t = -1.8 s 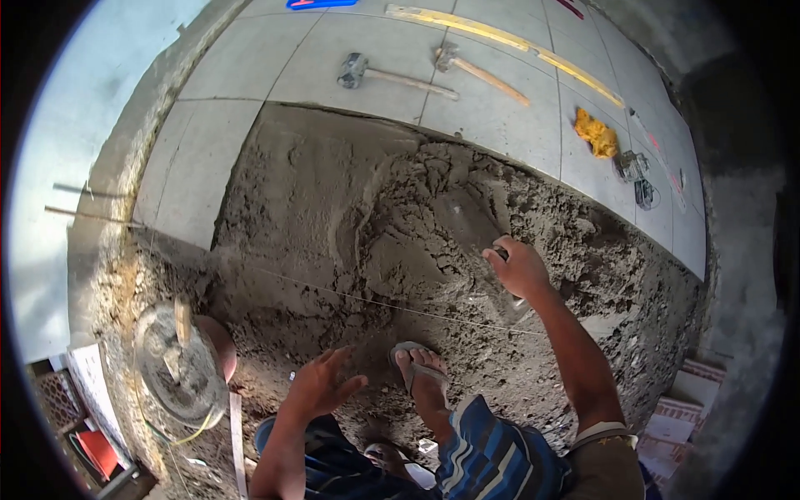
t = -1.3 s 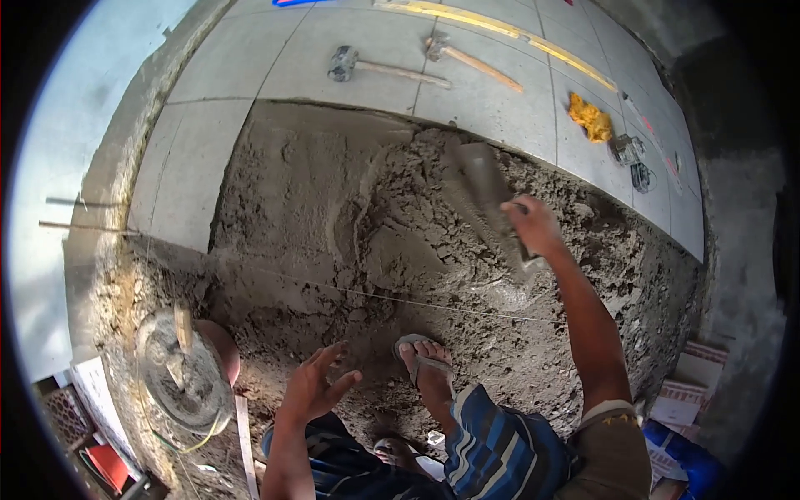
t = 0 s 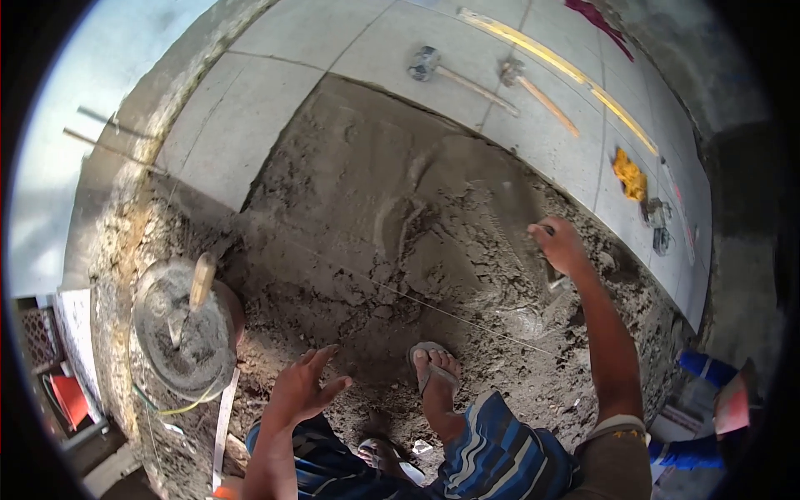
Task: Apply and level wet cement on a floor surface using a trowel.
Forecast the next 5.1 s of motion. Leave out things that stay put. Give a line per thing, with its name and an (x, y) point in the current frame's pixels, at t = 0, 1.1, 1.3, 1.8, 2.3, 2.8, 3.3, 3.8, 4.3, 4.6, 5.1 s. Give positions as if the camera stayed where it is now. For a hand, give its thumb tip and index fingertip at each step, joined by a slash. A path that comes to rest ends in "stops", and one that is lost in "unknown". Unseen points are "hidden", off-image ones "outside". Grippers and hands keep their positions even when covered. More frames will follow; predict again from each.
rectangular steel finishing trowel: (530, 235) (324, 218) (333, 198) (337, 186) (364, 136) (324, 208) (337, 170) (342, 190) (349, 180) (340, 232) (423, 223)
left hand: (349, 384)/(328, 348) (339, 392)/(316, 359) (341, 399)/(319, 362) (333, 405)/(310, 371) (326, 398)/(304, 365) (330, 397)/(308, 362) (322, 404)/(299, 371) (325, 404)/(302, 369) (326, 404)/(305, 371) (329, 410)/(309, 376) (330, 405)/(312, 367)
right hand: (521, 229)/(530, 230) (329, 232)/(339, 211) (333, 208)/(345, 189) (335, 194)/(346, 177) (360, 140)/(370, 126) (321, 201)/(334, 189) (333, 177)/(342, 162) (344, 186)/(358, 172) (350, 183)/(365, 168) (345, 237)/(355, 217) (425, 225)/(436, 213)

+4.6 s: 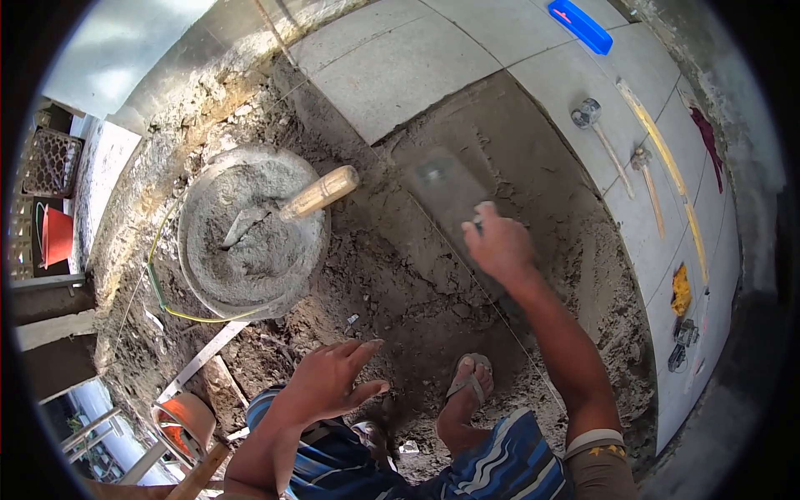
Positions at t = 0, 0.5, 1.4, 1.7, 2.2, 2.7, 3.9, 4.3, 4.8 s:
rectangular steel finishing trowel: (468, 219) (545, 250) (542, 254) (512, 185) (520, 156) (456, 189) (443, 197) (504, 169) (472, 186)
left hand: (388, 386)/(377, 343) (392, 381)/(384, 335) (400, 382)/(391, 337) (387, 380)/(371, 337) (373, 375)/(355, 335) (373, 375)/(356, 336) (374, 386)/(359, 344) stops
right hand: (472, 225)/(486, 212) (547, 253)/(557, 246) (560, 239)/(556, 248) (521, 168)/(520, 181) (516, 155)/(526, 148) (458, 182)/(469, 178) (446, 195)/(457, 190) (500, 171)/(512, 164) (478, 184)/(490, 174)

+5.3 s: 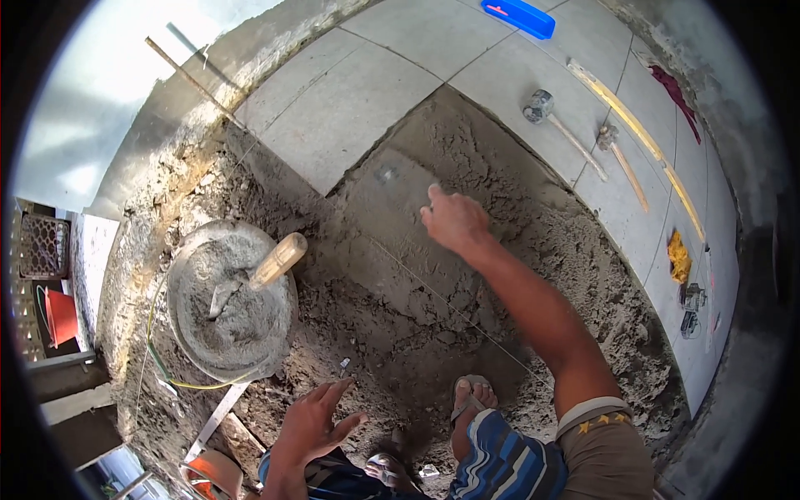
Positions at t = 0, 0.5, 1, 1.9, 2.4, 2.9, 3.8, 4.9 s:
rectangular steel finishing trowel: (425, 215) (439, 167) (446, 170) (432, 146) (439, 159) (536, 249) (567, 283) (508, 309)
left hand: (366, 418)/(346, 382) (357, 417)/(336, 382) (354, 415)/(332, 381) (358, 416)/(337, 379) (348, 416)/(327, 383) (387, 407)/(374, 371) (410, 400)/(401, 364) (409, 400)/(397, 367)
right hand: (427, 210)/(441, 200) (431, 149)/(429, 143) (432, 151)/(430, 149) (414, 125)/(408, 122) (429, 136)/(427, 134) (537, 232)/(530, 229) (568, 274)/(561, 267) (513, 305)/(518, 293)

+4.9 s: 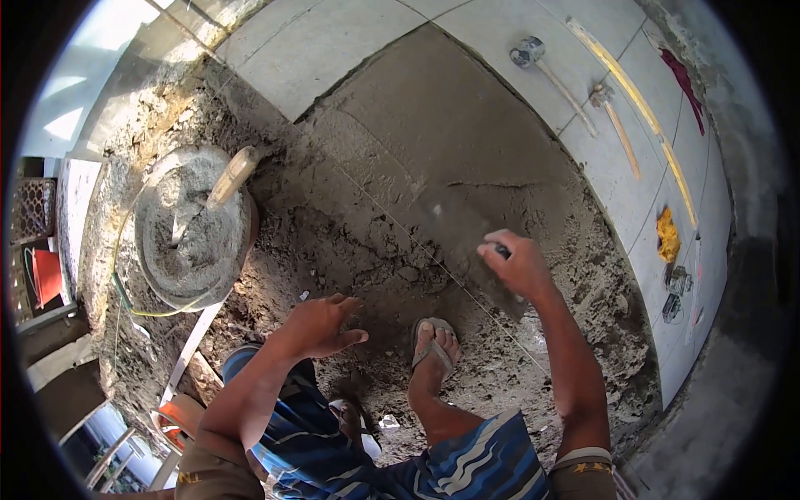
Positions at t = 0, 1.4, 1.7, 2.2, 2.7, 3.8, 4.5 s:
rectangular steel finishing trowel: (479, 250) (418, 136) (426, 143) (506, 223) (524, 237) (407, 144) (530, 214)
left hand: (365, 338)/(356, 302) (338, 340)/(329, 303) (329, 332)/(319, 298) (350, 338)/(342, 301) (352, 343)/(346, 303) (337, 332)/(325, 297) (336, 340)/(325, 304)
right hand: (483, 245)/(491, 235) (404, 115)/(400, 111) (414, 121)/(407, 124) (504, 209)/(497, 207) (518, 227)/(511, 230) (434, 126)/(432, 136) (519, 216)/(534, 210)

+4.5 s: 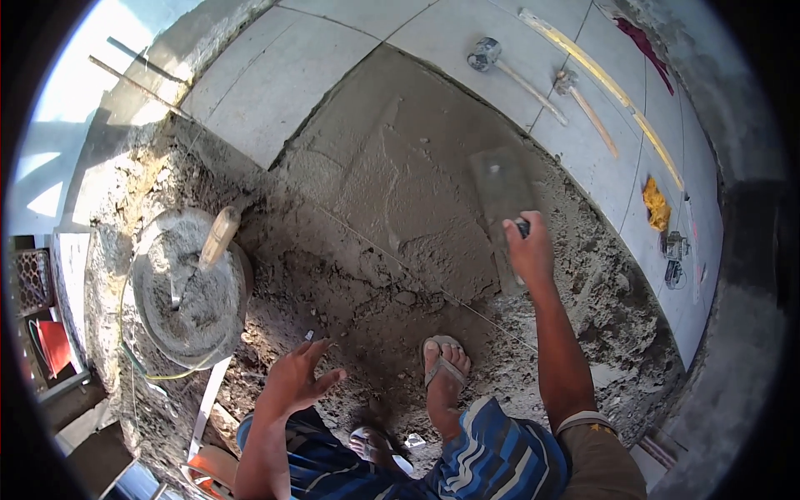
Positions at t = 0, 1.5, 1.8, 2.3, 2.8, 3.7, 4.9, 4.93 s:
rectangular steel finishing trowel: (509, 219) (503, 197) (547, 249) (480, 263) (493, 276) (452, 255) (345, 192) (346, 192)
left hand: (343, 376)/(326, 344) (352, 362)/(341, 331) (351, 363)/(339, 332) (356, 370)/(342, 338) (382, 373)/(369, 340) (379, 376)/(367, 341) (342, 382)/(323, 350) (341, 382)/(322, 351)
right hand: (497, 224)/(511, 214) (488, 179)/(482, 180) (544, 238)/(539, 238) (486, 274)/(495, 257) (498, 289)/(506, 276) (461, 268)/(468, 253) (347, 192)/(358, 178) (345, 192)/(356, 178)

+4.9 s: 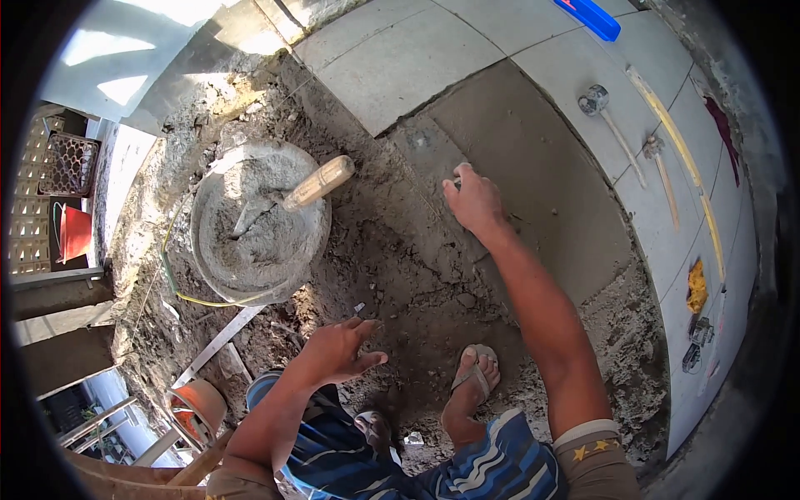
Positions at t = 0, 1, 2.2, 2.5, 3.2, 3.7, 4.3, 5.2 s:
rectangular steel finishing trowel: (449, 182) (557, 205) (594, 263) (562, 231) (545, 116) (584, 144) (647, 302) (624, 283)
left hand: (387, 360)/(377, 323) (383, 363)/(374, 325) (410, 355)/(413, 324) (396, 345)/(393, 314) (369, 349)/(357, 319) (376, 343)/(365, 314) (388, 352)/(384, 319) (387, 361)/(382, 328)
right hand: (449, 182)/(461, 173) (564, 195)/(564, 195) (604, 260)/(598, 253) (571, 225)/(564, 221) (545, 96)/(556, 108) (581, 122)/(597, 141) (652, 287)/(652, 303) (631, 280)/(628, 289)

